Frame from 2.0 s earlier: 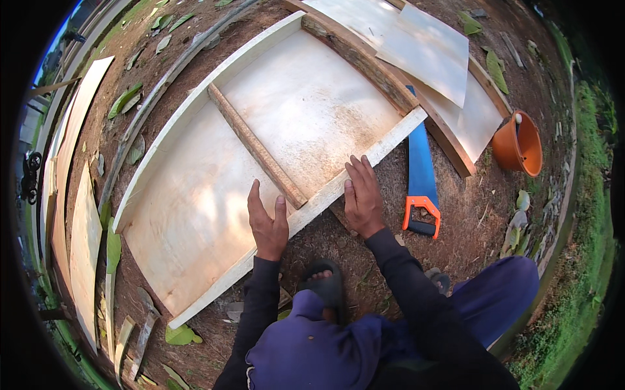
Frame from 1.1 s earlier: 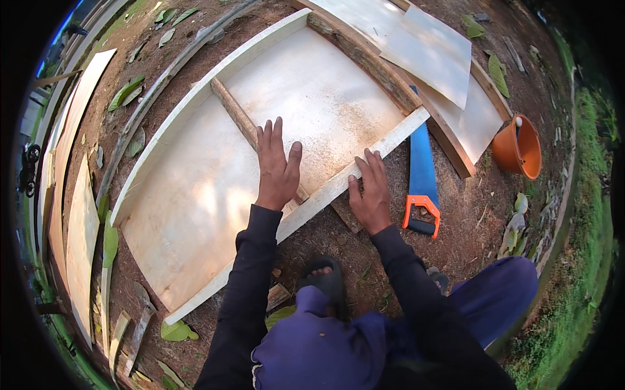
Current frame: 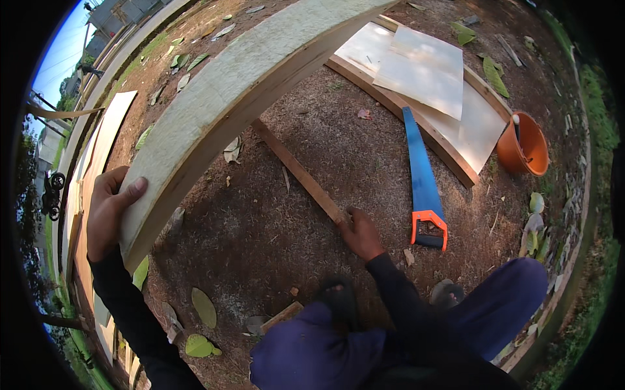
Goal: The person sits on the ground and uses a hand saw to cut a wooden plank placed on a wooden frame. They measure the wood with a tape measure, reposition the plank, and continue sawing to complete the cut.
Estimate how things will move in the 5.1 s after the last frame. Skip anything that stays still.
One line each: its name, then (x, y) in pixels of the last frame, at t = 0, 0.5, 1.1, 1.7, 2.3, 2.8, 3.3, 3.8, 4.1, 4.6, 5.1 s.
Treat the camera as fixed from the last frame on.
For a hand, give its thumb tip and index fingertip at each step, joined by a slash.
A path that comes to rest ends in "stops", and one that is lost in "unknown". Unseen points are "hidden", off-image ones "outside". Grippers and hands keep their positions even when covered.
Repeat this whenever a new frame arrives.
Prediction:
plywood panel with wooden frame: (229, 112) (190, 111) (188, 126) (217, 187) (263, 194) (274, 202) (270, 213) stops
short wide bark-covered wood piece: (356, 87) (356, 87) (356, 87) (356, 87) (356, 87) (356, 87) (356, 87) (356, 87) (235, 93) (219, 99) (216, 205)
thin brown wooden batten: (303, 175) (300, 176) (307, 167) (311, 168) (245, 101) (242, 107) stops
left hand: (144, 181)/(147, 186) (100, 105)/(107, 109) (101, 110)/(108, 109) (205, 203)/(169, 205) (310, 264)/(280, 265) (317, 267)/(301, 263) (306, 255)/(289, 246) (222, 133)/(213, 135) (235, 129)/(219, 119) (226, 119)/(211, 122) (248, 254)/(237, 260)
right hand: (340, 224)/(351, 210) (337, 235)/(346, 214) (356, 220)/(363, 206) (356, 215)/(363, 205) (376, 216)/(378, 204) (428, 184)/(434, 178) (355, 200)/(361, 182) (349, 212)/(355, 200) (349, 219)/(355, 210) (349, 213)/(356, 204) (355, 204)/(360, 197)

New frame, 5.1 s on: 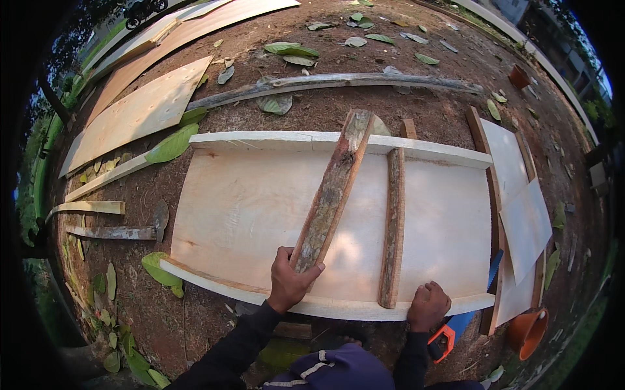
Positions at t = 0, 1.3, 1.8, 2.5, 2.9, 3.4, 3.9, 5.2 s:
short wide bark-covered wood piece: (332, 195) (359, 224) stops
left hand: (322, 264)/(300, 255) (282, 277)/(272, 270) (286, 279)/(275, 271) (283, 280)/(275, 277) (279, 282)/(271, 277) (273, 282)/(266, 276) (270, 280)/(264, 274) (265, 280)/(258, 271)
right hand: (422, 289)/(428, 286) (433, 281)/(434, 288) (432, 281)/(433, 288) (433, 281)/(434, 294) (424, 292)/(426, 300) (419, 292)/(421, 299) stops

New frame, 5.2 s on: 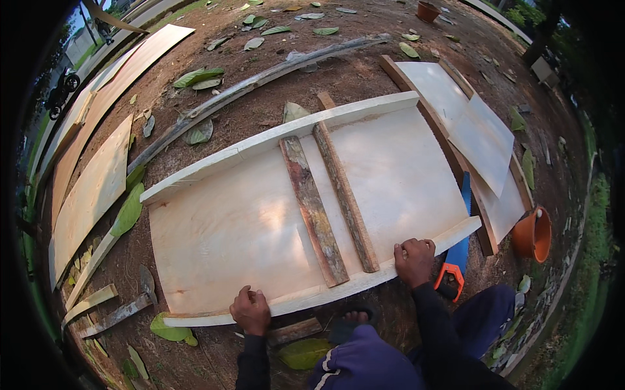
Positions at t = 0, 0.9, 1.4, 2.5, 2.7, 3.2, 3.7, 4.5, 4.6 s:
plywood panel with wooden frame: (293, 214) (296, 205) (292, 207) (315, 202) stops
long pale wooden plank: (88, 271) (88, 271) (88, 271) (88, 271) (88, 271) (96, 263) (99, 259) (177, 231) (221, 231)
left hand: (257, 294)/(248, 289) (328, 287)/(308, 262) (318, 266)/(298, 243) (150, 253)/(142, 255) (130, 241)/(126, 249) (113, 219)/(112, 219) (117, 246)/(113, 232) (266, 214)/(246, 184) (330, 213)/(311, 176)
right hand: (397, 246)/(402, 250) (430, 254)/(438, 245) (441, 242)/(453, 240) (233, 263)/(222, 234) (224, 269)/(216, 240) (225, 273)/(218, 244) (222, 273)/(215, 246) (275, 241)/(275, 229) (351, 247)/(350, 238)

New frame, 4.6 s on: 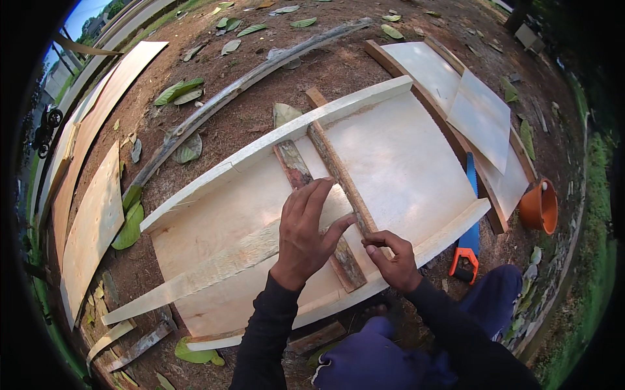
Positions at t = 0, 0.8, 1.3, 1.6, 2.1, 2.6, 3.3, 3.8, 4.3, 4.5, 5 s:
long pale wooden plank: (234, 258) (328, 239) (413, 199) (412, 203) (370, 217) (385, 208) (379, 211) (426, 203) stops
left hand: (345, 222)/(321, 185) (303, 254)/(277, 242) (378, 211)/(352, 201) (364, 196)/(352, 187) (309, 218)/(303, 211) (311, 218)/(304, 211) (309, 216)/(305, 209) (330, 187)/(325, 176) (402, 294)/(400, 281) (414, 311)/(405, 301) (411, 323)/(402, 318)
right hand: (369, 251)/(367, 242) (414, 357)/(417, 356) (412, 378)/(414, 378) (410, 381)/(411, 380) (429, 371)/(428, 372) (418, 372)/(417, 371) (458, 338)/(460, 336) (540, 300)/(542, 302) (542, 223)/(541, 221) (528, 220)/(529, 216) (528, 215)/(530, 217)

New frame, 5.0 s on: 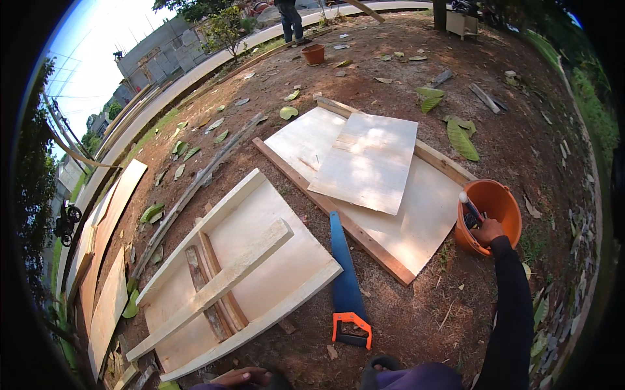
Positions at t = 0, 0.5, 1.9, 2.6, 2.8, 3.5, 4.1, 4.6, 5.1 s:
long pale wooden plank: (215, 290) (215, 290) (215, 290) (215, 290) (215, 290) (211, 306) (234, 297) stops
yellow and black tape measure: (473, 222) (352, 298) (183, 327) (162, 310) (158, 313) (172, 317) (190, 309) (207, 307) (184, 310)
left hand: (251, 371)/(264, 371) (200, 297)/(248, 308) (239, 329)/(239, 329) (178, 308)/(176, 311) (184, 307)/(179, 308) (201, 312)/(193, 313) (221, 303)/(212, 305) (221, 303)/(215, 302) (240, 283)/(240, 282)
right hand: (472, 233)/(483, 230) (427, 260)/(441, 227) (317, 261)/(325, 260) (301, 215)/(307, 220) (293, 224)/(294, 210) (305, 255)/(285, 233) (316, 256)/(297, 233) (269, 310)/(245, 293) (254, 324)/(235, 301)

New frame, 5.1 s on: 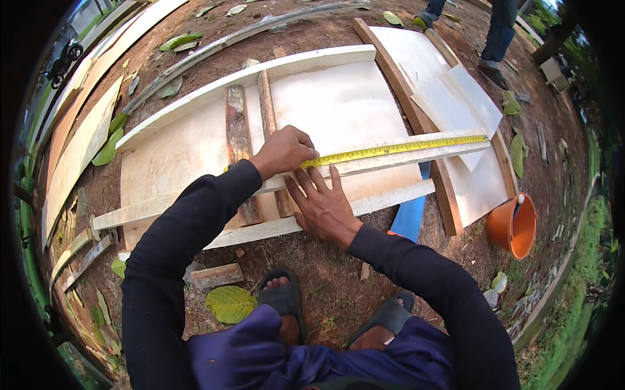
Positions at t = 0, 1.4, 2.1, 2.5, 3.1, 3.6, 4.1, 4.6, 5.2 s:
yellow and black tape measure: (232, 170) (286, 171) (289, 168) (278, 172) (281, 171) (284, 170) (296, 167) (296, 167) (278, 168)
left hand: (314, 155)/(307, 154) (325, 155)/(316, 155) (325, 154)/(318, 155) (321, 155)/(318, 158) (325, 155)/(320, 158) (327, 153)/(318, 158) (329, 154)/(321, 156) (328, 153)/(320, 156) (318, 153)/(315, 158)
right hand: (298, 213)/(291, 176) (299, 210)/(291, 180) (299, 210)/(291, 180) (300, 209)/(291, 179) (300, 208)/(291, 179) (298, 212)/(290, 182) (280, 219)/(270, 187) (278, 214)/(264, 186) (234, 184)/(231, 168)

